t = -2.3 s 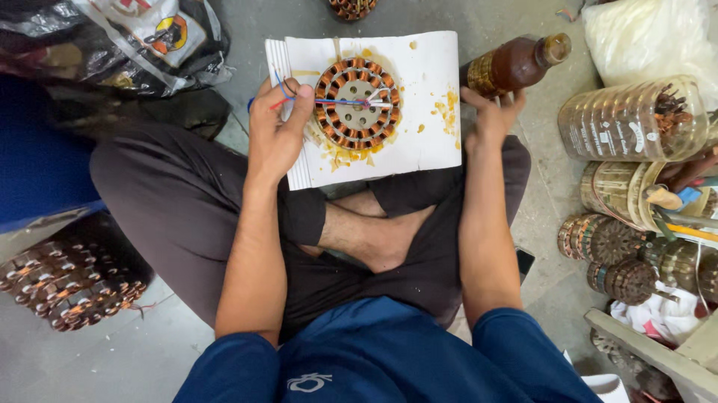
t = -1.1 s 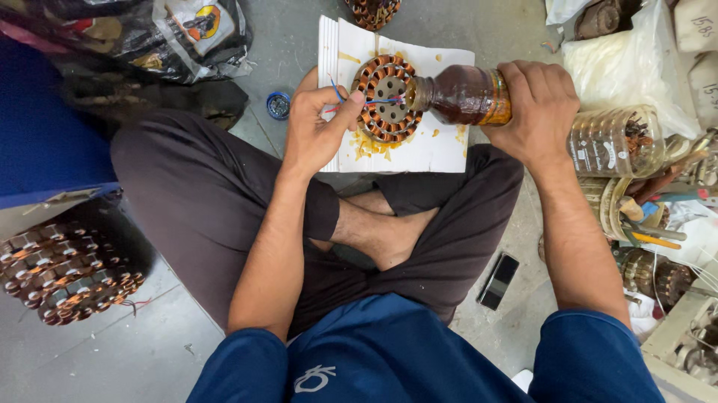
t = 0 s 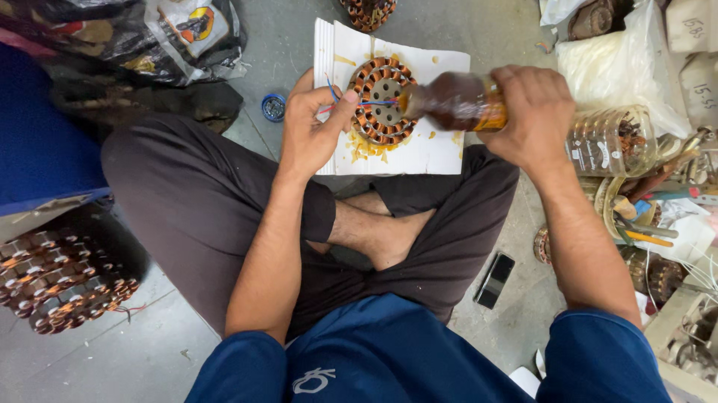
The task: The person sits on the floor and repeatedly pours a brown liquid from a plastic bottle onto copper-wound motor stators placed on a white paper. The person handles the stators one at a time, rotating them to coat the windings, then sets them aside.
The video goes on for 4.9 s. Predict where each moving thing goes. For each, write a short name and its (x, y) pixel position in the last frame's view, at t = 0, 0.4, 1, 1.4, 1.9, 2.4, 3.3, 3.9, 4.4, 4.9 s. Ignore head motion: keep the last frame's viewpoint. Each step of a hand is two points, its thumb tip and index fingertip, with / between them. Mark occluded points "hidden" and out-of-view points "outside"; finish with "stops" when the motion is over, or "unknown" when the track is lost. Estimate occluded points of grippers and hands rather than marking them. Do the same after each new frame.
plastic bottle of brown liquid: (460, 102) (473, 101) (465, 86) (457, 79) (447, 75) (432, 79) (446, 108) (451, 133) (471, 115) (466, 131)
left hand: (354, 95)/(347, 119) (353, 94)/(345, 117) (350, 103)/(343, 121) (347, 108)/(343, 119) (349, 115)/(341, 120) (355, 122)/(353, 113) (352, 109)/(349, 109) (346, 98)/(341, 108) stops
right hand: (490, 116)/(501, 76) (498, 119)/(509, 77) (495, 101)/(510, 62) (490, 95)/(501, 55) (477, 91)/(492, 48) (467, 90)/(475, 49) (472, 128)/(479, 81) (485, 150)/(490, 105) (497, 137)/(510, 98) (491, 152)/(503, 112)

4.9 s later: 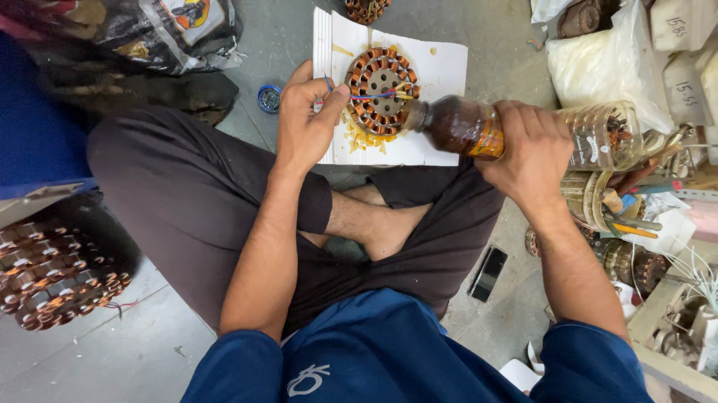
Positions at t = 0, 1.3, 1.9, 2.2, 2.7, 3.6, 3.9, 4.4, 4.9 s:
plastic bottle of brown liquid: (462, 125) (470, 119) (468, 94) (460, 79) (445, 62) (420, 68) (414, 81) (426, 109) (422, 122)
left hand: (346, 90)/(336, 112) (346, 94)/(339, 104) (345, 94)/(341, 101) (345, 98)/(343, 96) (344, 102)/(341, 100) (347, 111)/(344, 109) (351, 117)/(347, 116) (351, 119)/(351, 114) (339, 90)/(338, 92)
right hand: (486, 148)/(499, 107) (489, 139)/(507, 103) (494, 120)/(506, 82) (486, 108)/(499, 66) (476, 88)/(485, 48) (462, 92)/(462, 45) (455, 100)/(458, 53) (460, 128)/(464, 82) (458, 140)/(461, 102)

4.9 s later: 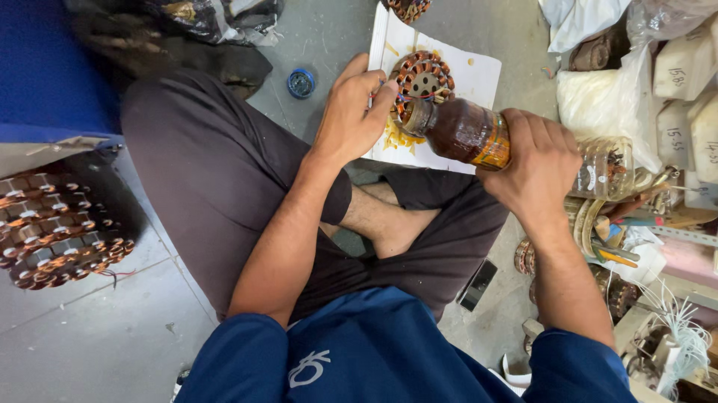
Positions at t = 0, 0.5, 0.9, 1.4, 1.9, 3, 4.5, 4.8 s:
plastic bottle of brown liquid: (462, 131) (480, 149) (496, 146) (521, 92) (535, 104) (549, 102) stops
copper-wound motor stator: (422, 88) (421, 92) (423, 94) (428, 93) (431, 100) (430, 90) hidden hidden
left hand: (391, 84)/(387, 86) (390, 84)/(385, 87) (390, 86)/(385, 88) (395, 84)/(385, 94) (379, 73)/(377, 75) (383, 53)/(392, 45) (266, 7)/(291, 9) (249, 55)/(250, 53)
right hand: (491, 155)/(505, 118) (500, 177)/(520, 137) (512, 171)/(536, 137) (505, 131)/(547, 97) (502, 108)/(533, 99) (414, 134)/(448, 5) outside (508, 184)/(518, 110)

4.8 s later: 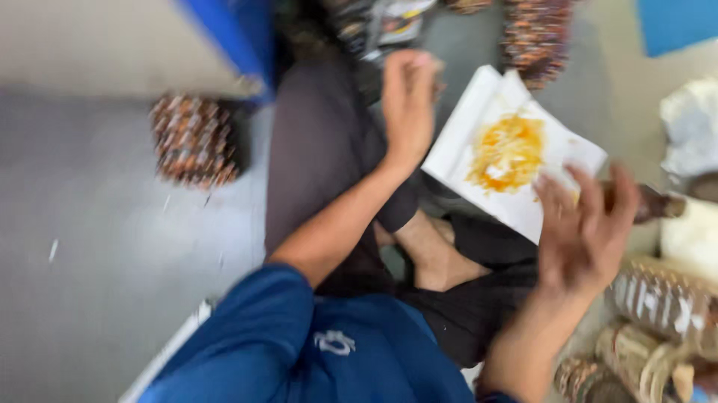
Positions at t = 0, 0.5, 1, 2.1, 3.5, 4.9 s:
copper-wound motor stator: hidden (196, 139) (222, 152) (578, 343) (596, 214) (550, 144)
left hand: (426, 62)/(424, 64) (248, 140)/(154, 125) (261, 165)/(169, 134) (529, 390)/(642, 311) (548, 253)/(617, 120) (505, 131)/(515, 97)
right hand: (588, 225)/(616, 176) (518, 305)/(515, 266) (509, 305)/(522, 273) (429, 358)/(459, 309) (535, 264)/(631, 182) (525, 179)/(540, 118)

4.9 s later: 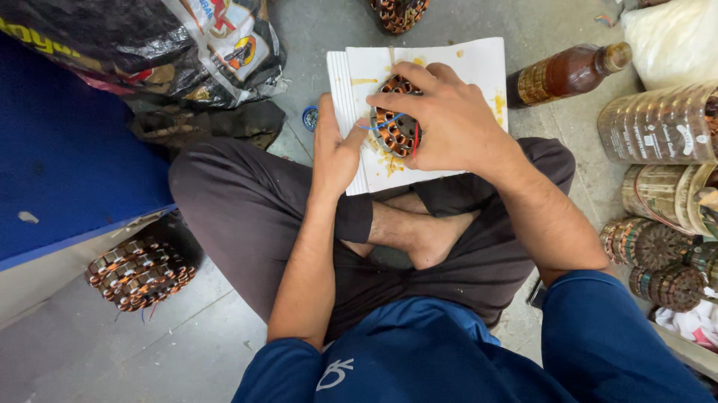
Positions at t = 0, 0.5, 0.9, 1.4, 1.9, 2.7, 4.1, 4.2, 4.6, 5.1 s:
plastic bottle of brown liquid: (564, 75) (564, 75) (564, 75) (579, 81) (549, 93) (494, 118) (497, 137) (501, 130) (498, 122) (500, 105)
copper-wound motor stator: (401, 116) (409, 120) (426, 116) (419, 117) (419, 116) (412, 115) stops
left hand: (365, 122)/(349, 90) (398, 145)/(369, 130) (393, 130)/(373, 141) (377, 114)/(361, 145) (383, 114)/(365, 144) (383, 114)/(363, 143) stops
right hand: (406, 157)/(373, 104) (405, 141)/(403, 126) (391, 177)/(385, 156) (538, 85)/(582, 85) (531, 118)/(592, 69) (518, 140)/(526, 90) (526, 162)/(534, 111) (524, 159)/(534, 109) (524, 147)/(536, 97) (524, 127)/(539, 81)

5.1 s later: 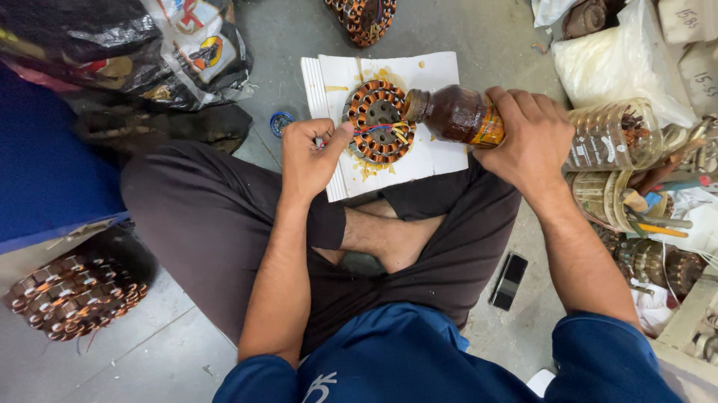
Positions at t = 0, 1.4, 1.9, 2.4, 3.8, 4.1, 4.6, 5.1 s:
plastic bottle of brown liquid: (459, 115) (429, 94) (422, 99) (424, 114) (447, 136) (449, 138) (459, 134) (455, 148)
left hand: (348, 124)/(327, 148) (350, 140)/(332, 152) (351, 144)/(334, 154) (352, 156)/(336, 158) (340, 116)/(322, 136) stops
right hand: (480, 136)/(492, 94) (463, 117)/(465, 71) (458, 120)/(454, 71) (462, 124)/(450, 82) (478, 154)/(473, 110) (481, 152)/(479, 111) (486, 149)/(490, 107) (490, 163)/(483, 120)

